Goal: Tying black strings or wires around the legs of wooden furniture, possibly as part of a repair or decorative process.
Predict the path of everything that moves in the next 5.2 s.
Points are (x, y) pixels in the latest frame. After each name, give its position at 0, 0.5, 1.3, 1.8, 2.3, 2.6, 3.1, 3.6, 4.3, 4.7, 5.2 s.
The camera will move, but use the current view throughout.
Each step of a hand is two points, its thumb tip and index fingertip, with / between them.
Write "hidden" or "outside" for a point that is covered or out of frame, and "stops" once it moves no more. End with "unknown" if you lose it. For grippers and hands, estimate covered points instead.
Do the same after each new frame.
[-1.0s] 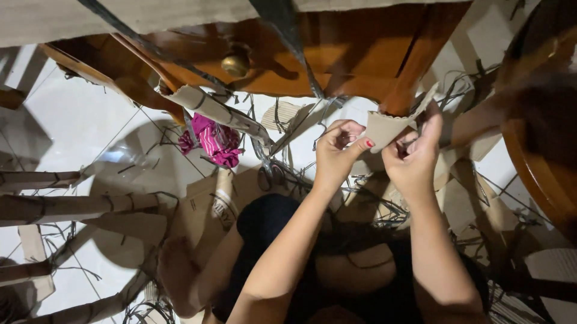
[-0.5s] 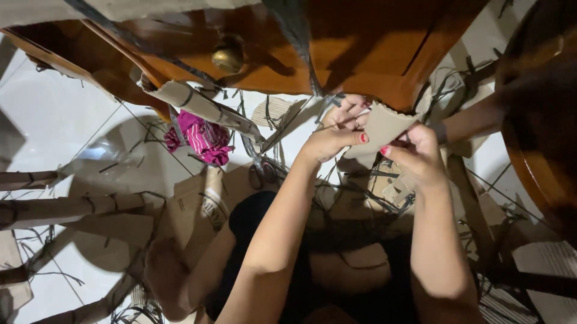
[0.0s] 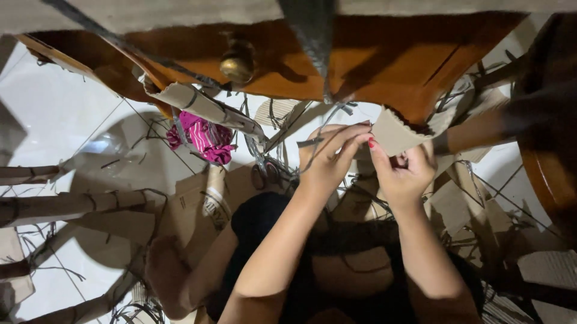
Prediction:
short black string: (335, 134) (366, 142) (414, 161) (402, 171) (384, 165) (392, 155) (390, 154) (387, 157) (382, 153) (381, 159) (376, 151)
left hand: (371, 135)/(370, 130) (364, 171)/(362, 173) (395, 165)/(410, 158) (398, 166)/(410, 162) (390, 154)/(396, 156) (391, 148)/(398, 140) (384, 147)/(387, 136) (385, 140)/(388, 130) (382, 161)/(377, 154) (369, 157)/(365, 156) (353, 138)/(348, 146)
right hand: (372, 142)/(391, 142) (375, 141)/(393, 136) (405, 161)/(408, 156) (406, 176)/(407, 170) (400, 155)/(395, 166) (398, 150)/(389, 161) (396, 153)/(388, 158) (403, 151)/(385, 150) (403, 158)/(391, 163) (410, 154)/(404, 158) (420, 169)/(411, 173)

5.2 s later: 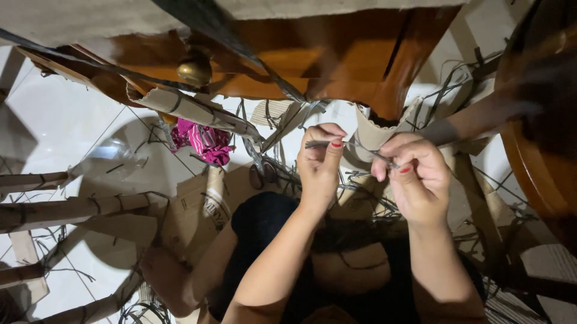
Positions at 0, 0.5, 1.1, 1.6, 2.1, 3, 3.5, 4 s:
short black string: (361, 148) (365, 141) (376, 151) (379, 158) (372, 149) (369, 143) (372, 148) (368, 150)
left hand: (338, 135)/(335, 144) (337, 128)/(333, 137) (374, 152)/(372, 152) (378, 157)/(380, 157) (372, 148)/(375, 144) (375, 152)/(350, 135) (370, 155)/(344, 119) (359, 159)/(332, 146)
right hand: (403, 164)/(396, 168) (413, 143)/(402, 154) (419, 148)/(416, 154) (376, 160)/(377, 167) (383, 146)/(376, 154) (383, 144)/(377, 150) (377, 148)/(378, 152) (381, 150)/(378, 153)

